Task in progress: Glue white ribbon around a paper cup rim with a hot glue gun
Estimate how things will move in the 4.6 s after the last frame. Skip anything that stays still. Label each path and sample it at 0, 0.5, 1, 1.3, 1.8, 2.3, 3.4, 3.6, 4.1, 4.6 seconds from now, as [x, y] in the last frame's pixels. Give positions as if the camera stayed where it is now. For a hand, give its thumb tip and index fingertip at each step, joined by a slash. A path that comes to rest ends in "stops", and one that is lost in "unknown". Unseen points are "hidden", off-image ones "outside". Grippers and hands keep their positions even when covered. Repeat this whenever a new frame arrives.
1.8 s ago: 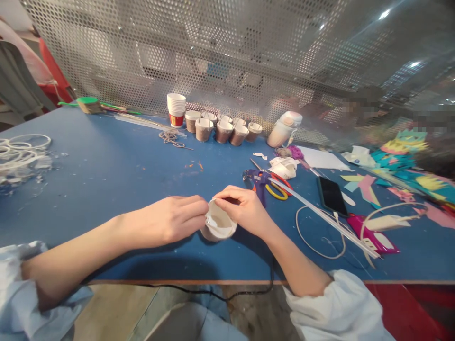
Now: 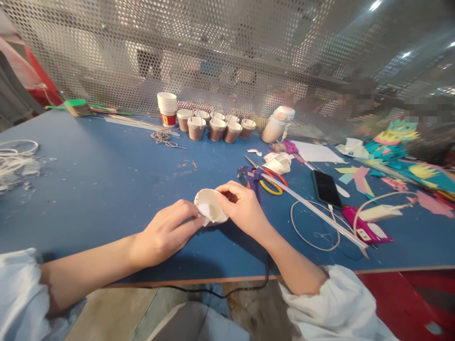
brown paper cup with white rim: [211, 207] [209, 211] [206, 204] [203, 205] [202, 205] [199, 201] [203, 200] [204, 199] [203, 198] [203, 195]
left hand: [195, 222]/[207, 222] [208, 226]/[206, 212] [198, 217]/[205, 215] [202, 217]/[201, 215] [199, 212]/[191, 215] [196, 208]/[192, 214] [198, 211]/[199, 208] [197, 210]/[199, 211] [199, 211]/[202, 208] [202, 206]/[199, 209]
right hand: [216, 194]/[213, 198] [218, 190]/[213, 197] [224, 211]/[212, 213] [222, 211]/[215, 217] [219, 211]/[209, 212] [209, 217]/[207, 223] [216, 205]/[208, 207] [214, 208]/[209, 210] [214, 208]/[207, 211] [216, 203]/[209, 206]

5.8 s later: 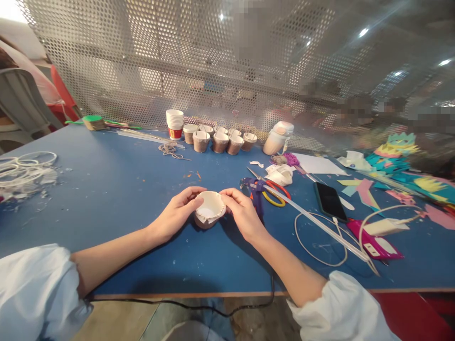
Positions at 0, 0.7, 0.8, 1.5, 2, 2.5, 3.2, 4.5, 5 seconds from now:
brown paper cup with white rim: [209, 209] [207, 213] [207, 212] [209, 219] stops
left hand: [205, 196]/[207, 193] [200, 191]/[202, 193] [206, 198]/[204, 193] [205, 201]/[206, 204] [211, 199]/[212, 202] [205, 197]/[201, 203] [199, 227]/[215, 230] [201, 228]/[211, 224] [208, 227]/[209, 229]
right hand: [221, 194]/[218, 198] [222, 197]/[217, 202] [218, 201]/[218, 197] [214, 204]/[212, 205] [214, 198]/[214, 208] [219, 201]/[215, 208] [222, 222]/[212, 223] [227, 220]/[217, 216] [217, 228]/[219, 231]

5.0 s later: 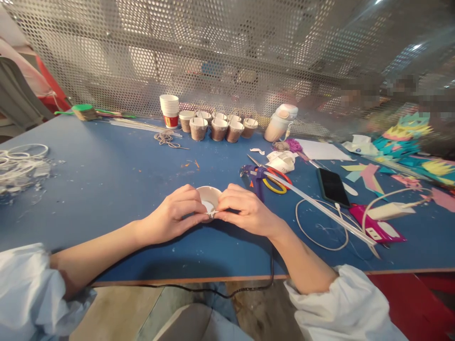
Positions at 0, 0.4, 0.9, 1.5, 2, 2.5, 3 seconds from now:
left hand: [206, 216]/[207, 218] [209, 214]/[214, 213] [210, 213]/[212, 215] [214, 216]/[209, 220] [212, 213]/[208, 220] [209, 217]/[213, 211] [231, 198]/[218, 202]
right hand: [215, 216]/[218, 219] [215, 217]/[217, 217] [214, 210]/[219, 217] [216, 221]/[214, 217] [213, 202]/[208, 171] [197, 224]/[217, 173] unknown

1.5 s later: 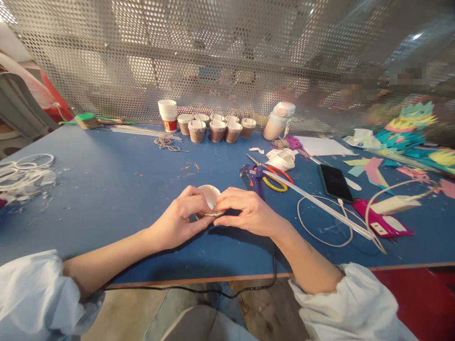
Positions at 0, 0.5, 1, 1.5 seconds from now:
left hand: [214, 216]/[210, 220] [213, 213]/[208, 220] [210, 217]/[213, 211] [230, 197]/[218, 202]
right hand: [216, 221]/[214, 216] [212, 201]/[206, 171] [198, 224]/[216, 173] unknown

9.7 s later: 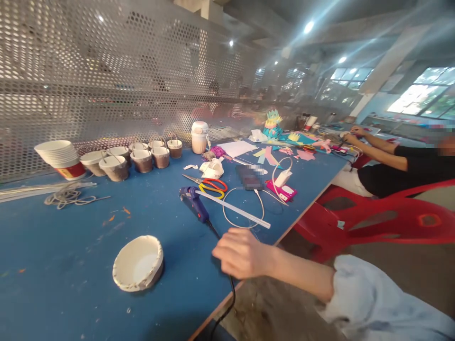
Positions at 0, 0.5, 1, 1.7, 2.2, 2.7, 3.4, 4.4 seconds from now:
brown paper cup with white rim: [139, 264] [139, 264] [139, 264] [131, 258] [129, 263] [120, 255] [129, 251] [135, 252]
right hand: [219, 256]/[217, 261] [247, 188]/[242, 188] [255, 234]/[253, 240] [142, 237]/[129, 237] [147, 245]/[133, 250] [146, 259]/[135, 261] [140, 237]/[128, 220] [138, 228]/[129, 238]

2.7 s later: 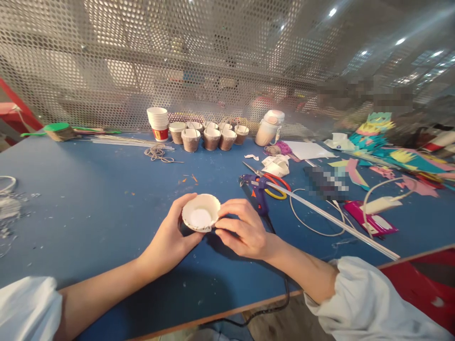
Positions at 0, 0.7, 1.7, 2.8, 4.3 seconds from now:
brown paper cup with white rim: [200, 214] [205, 213] [205, 216] [210, 216] [207, 212]
left hand: [205, 229]/[195, 197] [197, 230]/[196, 190] [201, 201]/[202, 195] [198, 234]/[209, 228] [200, 226]/[207, 225]
right hand: [222, 227]/[218, 225] [223, 207]/[211, 188] [212, 197]/[204, 203] [224, 231]/[228, 227] [222, 218]/[219, 219]

